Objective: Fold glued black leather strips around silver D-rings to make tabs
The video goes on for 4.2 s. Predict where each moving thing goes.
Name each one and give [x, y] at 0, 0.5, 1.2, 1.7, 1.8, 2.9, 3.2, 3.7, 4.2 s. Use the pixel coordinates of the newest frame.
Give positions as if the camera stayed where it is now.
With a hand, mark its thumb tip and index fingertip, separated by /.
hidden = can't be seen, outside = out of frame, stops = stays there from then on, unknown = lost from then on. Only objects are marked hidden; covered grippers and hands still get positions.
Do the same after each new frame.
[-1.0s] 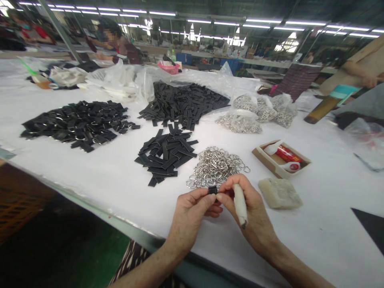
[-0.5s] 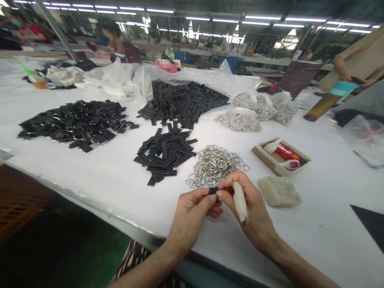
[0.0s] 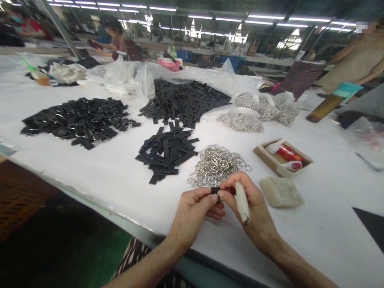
black leather strip folded around a D-ring: [215, 191] [216, 191] [216, 193] [216, 190] [217, 189] [227, 192] [230, 196] [232, 200] [233, 202]
glue awl with white wrapped handle: [242, 201] [241, 202] [259, 196] [346, 168] [343, 171] [357, 177] [318, 178] [290, 182] hidden
left hand: [219, 196]/[225, 201] [223, 196]/[225, 200] [221, 195]/[221, 202] [225, 196]/[221, 197] [226, 196]/[220, 196] [232, 197]/[230, 201] [235, 203]/[235, 209] [238, 207]/[239, 211] [236, 207]/[237, 216]
right hand: [222, 191]/[227, 189] [223, 194]/[229, 192] [233, 186]/[241, 187] [313, 159]/[314, 174] [309, 163]/[314, 176] [311, 168]/[313, 179] [289, 171]/[288, 184] [258, 180]/[262, 195] unknown

